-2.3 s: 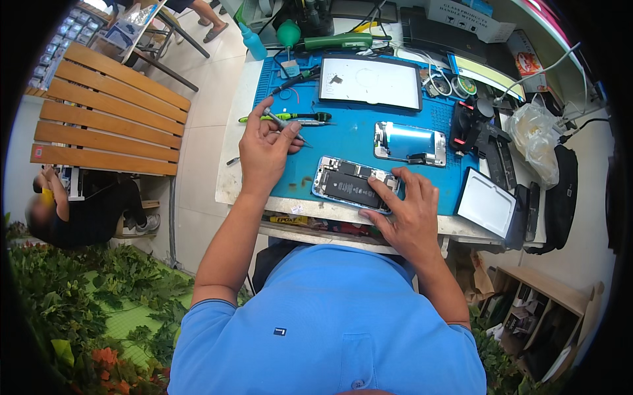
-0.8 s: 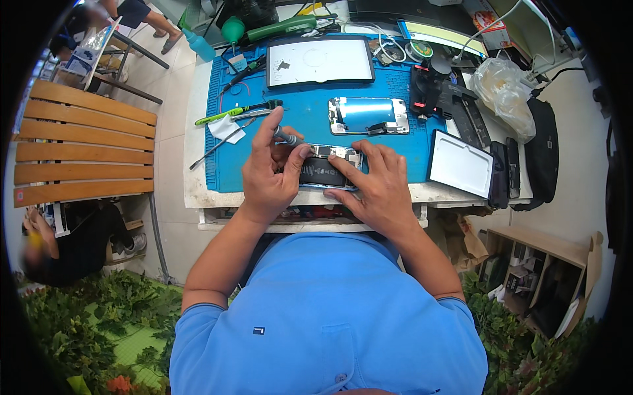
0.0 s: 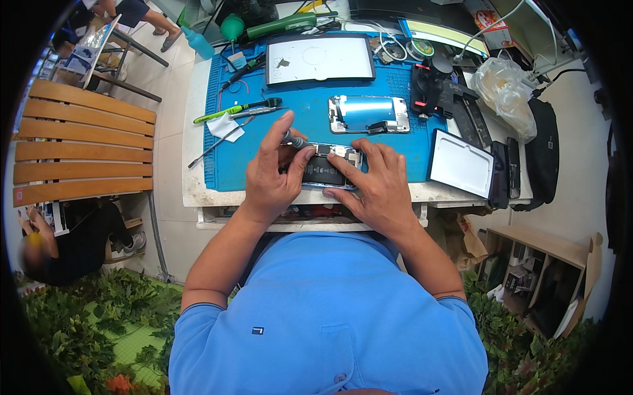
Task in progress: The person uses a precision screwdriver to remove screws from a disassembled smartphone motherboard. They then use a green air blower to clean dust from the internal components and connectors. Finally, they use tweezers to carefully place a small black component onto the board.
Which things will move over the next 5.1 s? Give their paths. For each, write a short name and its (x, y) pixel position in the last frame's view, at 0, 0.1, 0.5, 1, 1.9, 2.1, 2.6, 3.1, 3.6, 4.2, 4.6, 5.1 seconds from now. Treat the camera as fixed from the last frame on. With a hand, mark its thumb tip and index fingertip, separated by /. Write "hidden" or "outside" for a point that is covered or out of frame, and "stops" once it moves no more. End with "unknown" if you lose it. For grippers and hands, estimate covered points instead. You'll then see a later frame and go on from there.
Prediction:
gray precision screwdriver: (297, 142) (299, 143) (283, 136) (239, 119) (239, 120) (241, 124) (242, 119) (238, 119) (273, 143) (292, 146) (296, 147) (298, 148)
left hand: (310, 152)/(287, 114) (310, 153)/(289, 116) (301, 147)/(271, 108) (245, 118)/(221, 97) (245, 121)/(219, 99) (248, 126)/(221, 103) (251, 124)/(222, 99) (249, 126)/(218, 101) (289, 151)/(247, 115) (305, 154)/(277, 117) (308, 155)/(284, 118) (309, 156)/(290, 119)

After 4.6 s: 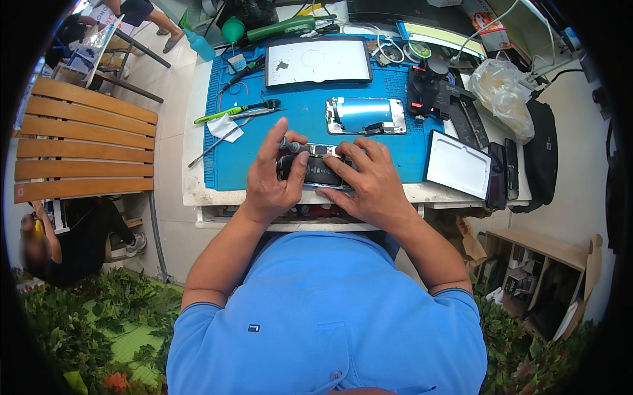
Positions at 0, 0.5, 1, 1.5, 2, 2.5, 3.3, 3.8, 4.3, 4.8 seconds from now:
gray precision screwdriver: (294, 147) (296, 148) (302, 148) (313, 148) (313, 146) (308, 151) (316, 157) (225, 112) (281, 37) (303, 32)
left hand: (305, 156)/(282, 119) (306, 156)/(287, 120) (313, 155)/(300, 122) (320, 155)/(330, 124) (310, 155)/(329, 128) (310, 162)/(322, 134) (317, 167)/(340, 145) (238, 119)/(213, 82) (291, 39)/(264, 5) (311, 39)/(291, 5)

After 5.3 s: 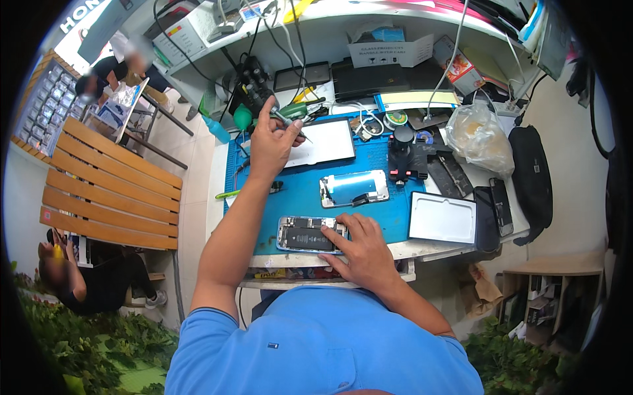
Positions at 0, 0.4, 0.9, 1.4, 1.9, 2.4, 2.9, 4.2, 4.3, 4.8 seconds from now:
gray precision screwdriver: (290, 123) (259, 192) (252, 193) (250, 193) (257, 199) (267, 204) (255, 198) (248, 193) (249, 193) (263, 195)
left hand: (299, 123)/(274, 100) (266, 195)/(245, 164) (260, 192)/(238, 169) (258, 192)/(236, 170) (270, 208)/(251, 177) (274, 208)/(268, 188) (265, 202)/(252, 179) (256, 191)/(240, 172) (256, 192)/(241, 173) (261, 193)/(250, 170)

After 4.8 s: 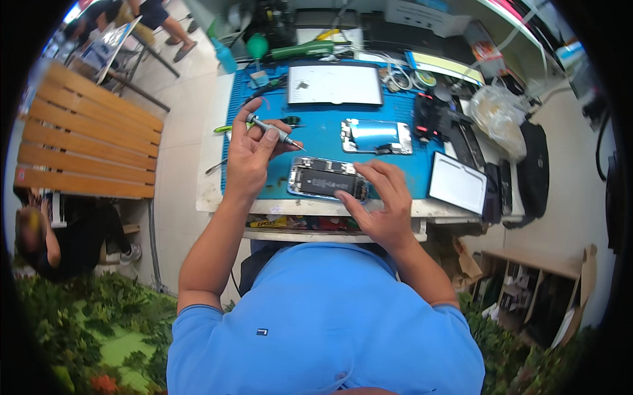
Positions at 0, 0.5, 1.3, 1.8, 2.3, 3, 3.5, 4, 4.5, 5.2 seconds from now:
gray precision screwdriver: (274, 131) (311, 144) (301, 149) (304, 153) (305, 155) (310, 138) (329, 145) (332, 147) (343, 160) (347, 156)
left hand: (275, 128)/(261, 102) (306, 142)/(293, 109) (301, 150)/(275, 108) (309, 157)/(279, 110) (309, 159)/(279, 112) (319, 144)/(307, 101) (337, 156)/(335, 115) (338, 157)/(340, 120) (346, 169)/(363, 142) (339, 162)/(370, 141)
right hand: (343, 194)/(357, 166) (340, 177)/(343, 164) (337, 183)/(342, 173) (339, 183)/(340, 173) (338, 184)/(340, 176) (337, 198)/(350, 172) (338, 202)/(347, 176) stops

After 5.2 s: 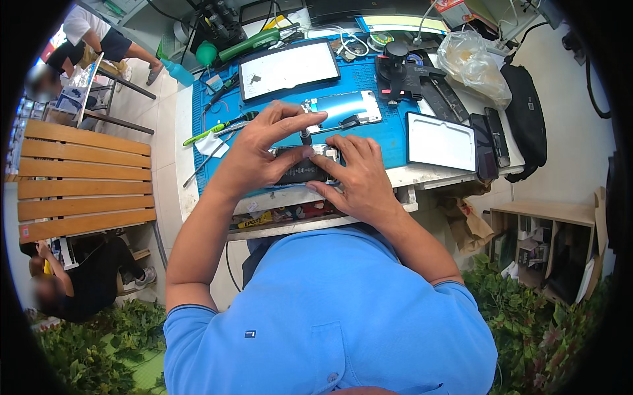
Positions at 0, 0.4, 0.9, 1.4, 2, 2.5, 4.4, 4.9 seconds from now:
gray precision screwdriver: (307, 138) (303, 138) (305, 139) (266, 110) (283, 47) (253, 70) (229, 155) (227, 155)
left hand: (302, 146)/(325, 117) (303, 146)/(323, 115) (301, 152)/(322, 121) (273, 124)/(267, 82) (294, 52)/(278, 27) (263, 68)/(241, 44) (234, 150)/(220, 137) (234, 147)/(220, 136)
right hand: (313, 186)/(318, 159) (313, 186)/(318, 159) (314, 185)/(318, 159) (315, 189)/(317, 160) (314, 191)/(318, 161) (318, 190)/(320, 160) (322, 189)/(330, 149) (323, 189)/(330, 148)

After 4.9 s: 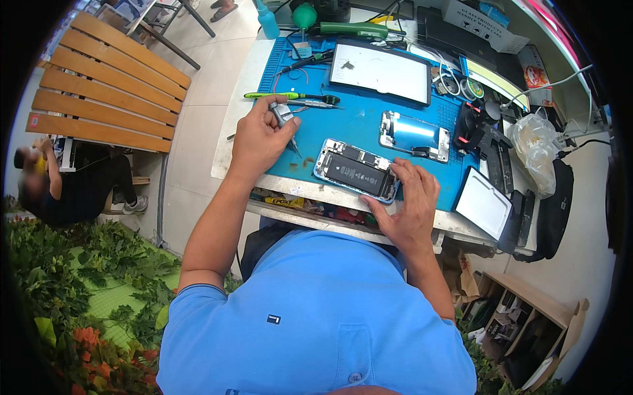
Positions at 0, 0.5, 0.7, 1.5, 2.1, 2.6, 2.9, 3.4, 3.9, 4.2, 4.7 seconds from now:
gray precision screwdriver: (285, 125) (283, 125) (284, 125) (362, 140) (365, 144) (374, 150) (382, 158) (377, 151) (351, 118) (359, 124) (360, 124)
left hand: (297, 121)/(286, 103) (296, 118)/(284, 100) (296, 117)/(284, 99) (370, 154)/(371, 111) (372, 156)/(378, 116) (378, 160)/(395, 128) (382, 165)/(412, 145) (369, 161)/(405, 137) (362, 127)/(357, 88) (374, 127)/(365, 97) (376, 127)/(365, 99)

